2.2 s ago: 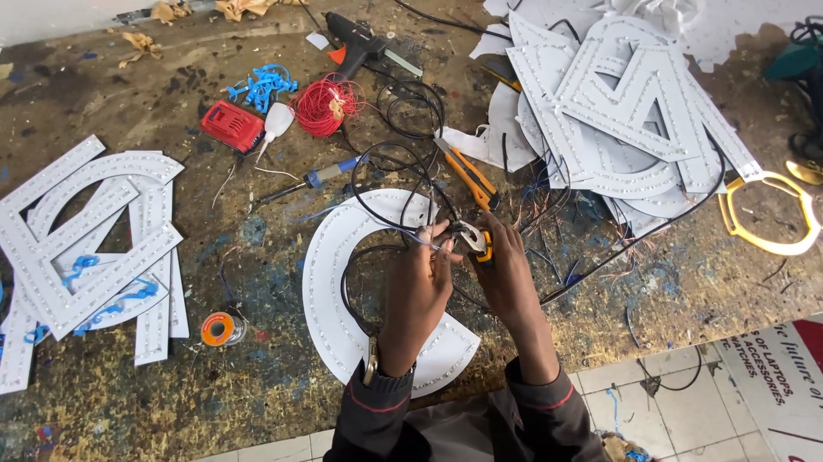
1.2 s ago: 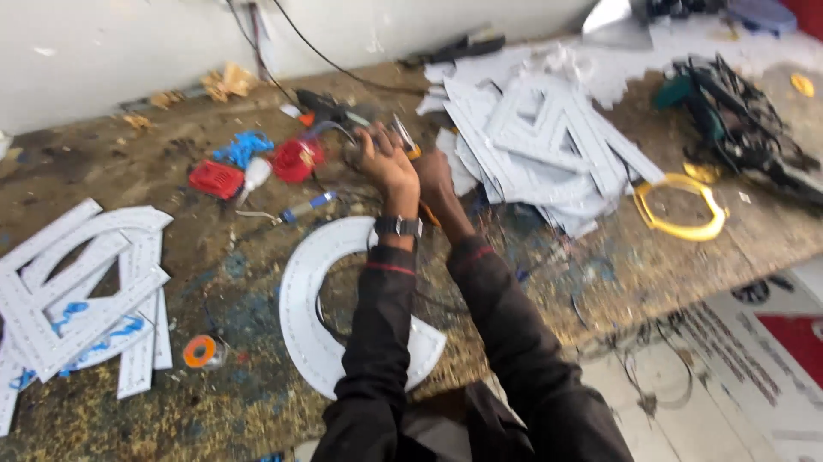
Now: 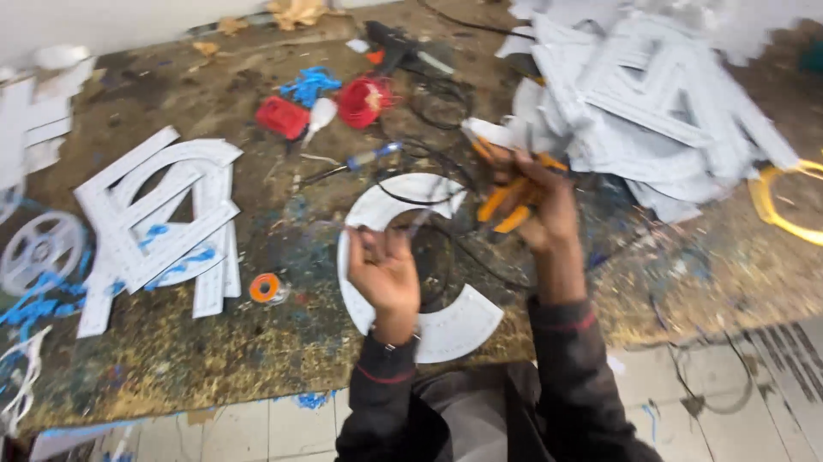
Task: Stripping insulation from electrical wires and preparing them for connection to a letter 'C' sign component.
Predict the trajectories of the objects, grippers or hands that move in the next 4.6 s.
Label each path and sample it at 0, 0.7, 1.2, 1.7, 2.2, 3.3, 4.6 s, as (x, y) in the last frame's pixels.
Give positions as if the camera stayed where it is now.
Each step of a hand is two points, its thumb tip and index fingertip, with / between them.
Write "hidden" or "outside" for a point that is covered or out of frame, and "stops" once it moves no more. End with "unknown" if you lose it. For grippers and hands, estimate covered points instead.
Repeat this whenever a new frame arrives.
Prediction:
orange-handled pliers: (512, 200) (556, 208) (518, 220) (490, 216) (513, 181) hidden (535, 195)
black cable with thin inner wires: (450, 196) (492, 200) (472, 155) (470, 182) (491, 149) (540, 96) (487, 156)
left hand: (347, 230)/(361, 234) (448, 203)/(472, 197) (445, 182)/(449, 157) (466, 195)/(468, 166) (460, 167)/(502, 171) (482, 151)/(492, 169) (308, 189)/(327, 179)
right hand: (519, 154)/(510, 161) (553, 185)/(559, 190) (493, 225)/(497, 214) (471, 226)/(487, 224) (487, 183)/(496, 200) (558, 100)/(561, 83) (522, 174)/(509, 170)

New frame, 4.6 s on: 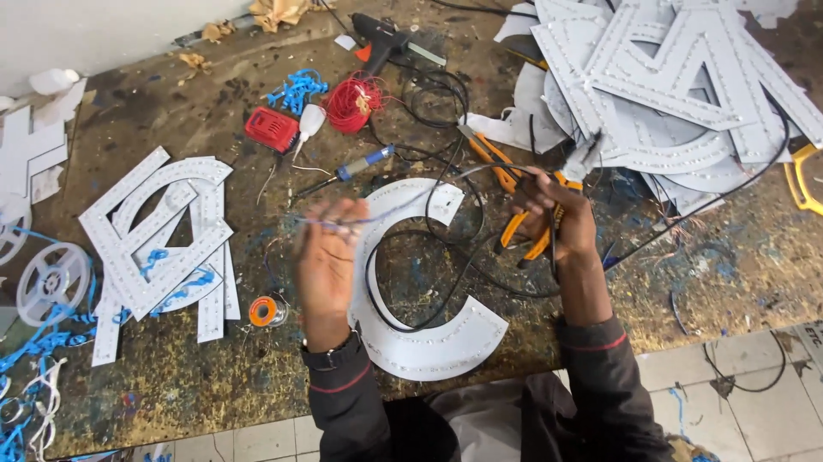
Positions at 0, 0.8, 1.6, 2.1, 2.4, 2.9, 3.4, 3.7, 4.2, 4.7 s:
orange-handled pliers: (550, 203) (540, 233) (554, 211) (476, 267) (484, 265) (482, 254) (496, 241) (501, 229) (501, 228) (515, 226)
black cable with thin inner wires: (495, 166) (486, 198) (469, 237) (446, 236) (447, 249) (462, 248) (460, 201) (465, 217) (469, 216) (491, 207)
left hand: (304, 216)/(323, 203) (336, 271)/(298, 230) (400, 244)/(405, 261) (425, 247)/(425, 273) (426, 256)/(414, 280) (453, 255)/(474, 263) (434, 234)/(446, 209) (451, 236)/(458, 217) (461, 245)/(468, 232) (470, 223)/(481, 228)
right hand: (534, 180)/(520, 176) (529, 205)/(520, 201) (516, 204)/(515, 179) (452, 271)/(452, 249) (451, 258)/(457, 255) (467, 249)/(462, 252) (483, 258)/(501, 209) (503, 246)/(512, 192) (498, 238)/(500, 212) (487, 230)/(496, 249)

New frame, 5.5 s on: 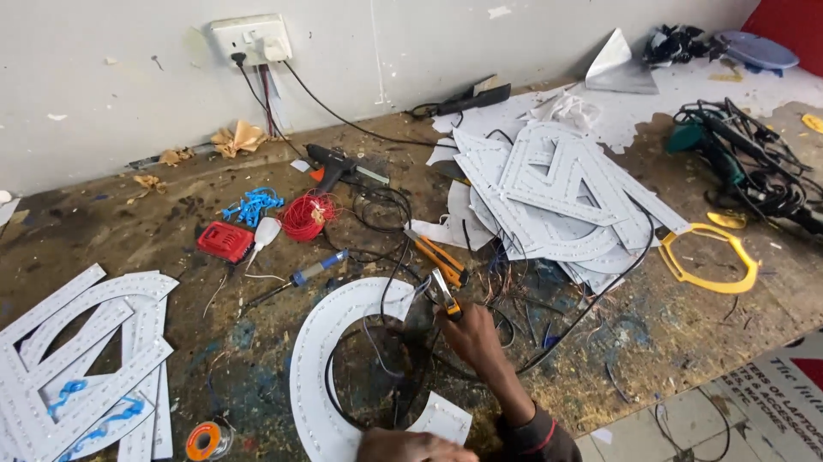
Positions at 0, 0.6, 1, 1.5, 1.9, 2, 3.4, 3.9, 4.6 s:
orange-handled pliers: (449, 303) (435, 326) (443, 326) (443, 329) (434, 302) (432, 279) (455, 296) (431, 291) (414, 346)
black cable with thin inner wires: (419, 289) (410, 301) (412, 297) (418, 301) (410, 274) (407, 255) (409, 294) (406, 295) (367, 215)
left hand: (437, 448)/(465, 428) (404, 302)/(412, 296) (403, 308)/(407, 304) (416, 310)/(415, 302) (374, 287)/(404, 267) (349, 264)/(368, 258) (325, 285)/(335, 283) (388, 285)/(412, 288) (325, 220)/(331, 197)
right hand: (439, 311)/(444, 321) (423, 345)/(428, 354) (433, 338)/(436, 329) (428, 339)/(440, 344) (411, 311)/(425, 325) (407, 284)/(421, 300) (431, 284)/(409, 263) (410, 284)/(415, 290) (417, 335)/(408, 319)

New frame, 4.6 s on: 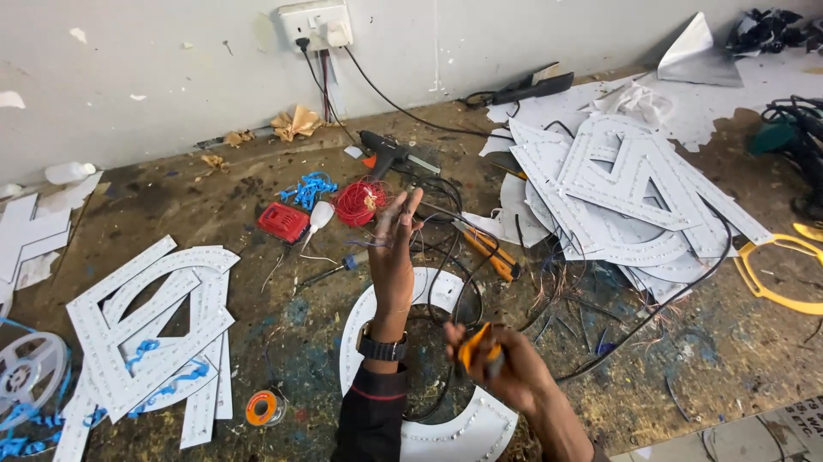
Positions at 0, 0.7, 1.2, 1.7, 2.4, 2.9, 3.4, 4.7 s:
orange-handled pliers: (478, 349) (494, 245) (495, 305) (506, 266) (516, 264) (487, 237) (460, 208) (517, 298)
black cable with thin inner wires: (444, 214) (464, 229) (459, 229) (479, 222) (492, 231) (470, 224) (441, 199) (483, 251)
left hand: (404, 218)/(406, 194) (455, 247)/(454, 204) (452, 243)/(451, 213) (461, 250)/(463, 223) (484, 252)/(480, 233) (418, 224)/(444, 233) (408, 207)/(419, 209) (466, 252)/(481, 286)
right hand: (484, 339)/(472, 321) (501, 275)/(524, 212) (479, 295)/(468, 288) (502, 289)/(532, 243) (509, 277)/(514, 277) (477, 254)/(490, 257) (455, 231)/(469, 227) (498, 309)/(494, 288)

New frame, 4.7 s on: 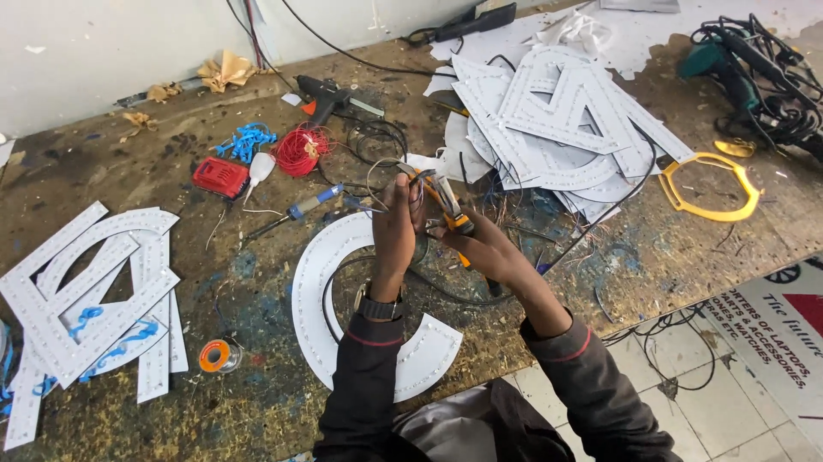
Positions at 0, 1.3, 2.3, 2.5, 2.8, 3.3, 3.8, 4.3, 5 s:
orange-handled pliers: (457, 222) (480, 217) (417, 147) (412, 136) (406, 119) (438, 195) (454, 218) (446, 245) (442, 198)
black cable with thin inner wires: (419, 177) (436, 181) (400, 149) (411, 159) (396, 169) (388, 207) (409, 235) (392, 184) (424, 164)
left hand: (400, 177)/(419, 213) (360, 180)/(381, 171) (364, 135)/(373, 150) (390, 148)/(390, 154) (396, 204)/(399, 221) (290, 290)/(302, 293) (408, 248)/(402, 210) (375, 202)/(382, 184) (385, 190)/(424, 178)
right hand: (437, 233)/(436, 216) (454, 215)/(458, 231) (420, 155)/(427, 151) (428, 144)/(424, 152) (405, 130)/(422, 138) (415, 172)/(415, 174) (433, 195)/(431, 208) (431, 257)/(427, 251) (423, 212)/(439, 224)

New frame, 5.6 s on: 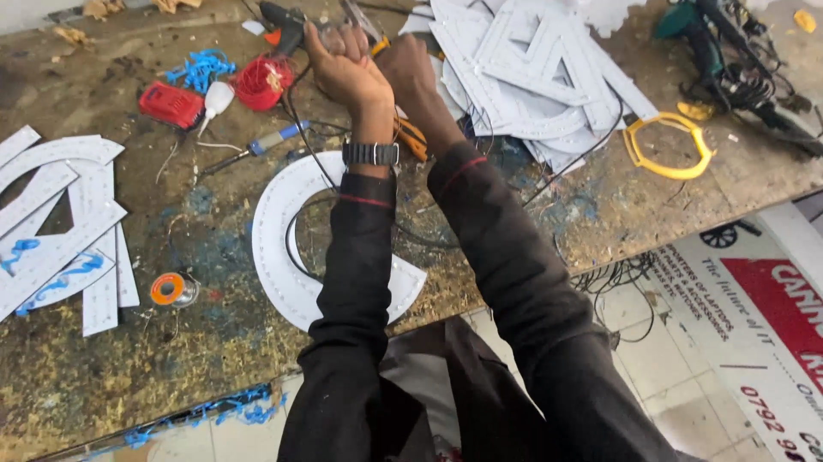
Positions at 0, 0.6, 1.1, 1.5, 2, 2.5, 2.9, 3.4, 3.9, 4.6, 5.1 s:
orange-handled pliers: (374, 41) (466, 74) (473, 77) (468, 38) (521, 48) (528, 48) (530, 46) (526, 47) (520, 49) (480, 47) (497, 48)
black cable with thin inner wires: (348, 21) (455, 166) (397, 108) (340, 24) (391, 48) (411, 52) (424, 49) (425, 42) (435, 53) (424, 66) (431, 62)
left hand: (311, 29)/(334, 70) (446, 227)/(449, 246) (207, 178)/(249, 223) (192, 50)/(197, 50) (91, 56)/(128, 48) (39, 123)/(49, 131) outside outside/(6, 137) (100, 177)/(101, 184) (107, 229)/(117, 228) (102, 207)/(102, 211)
right hand: (382, 62)/(398, 68) (454, 37)/(450, 40) (466, 39)/(462, 52) (464, 19)/(471, 15) (525, 29)/(529, 23) (536, 32)/(542, 35) (545, 30)/(550, 36) (539, 24)/(545, 30) (535, 26)/(539, 32) (491, 16)/(497, 23) (510, 22)/(514, 25)

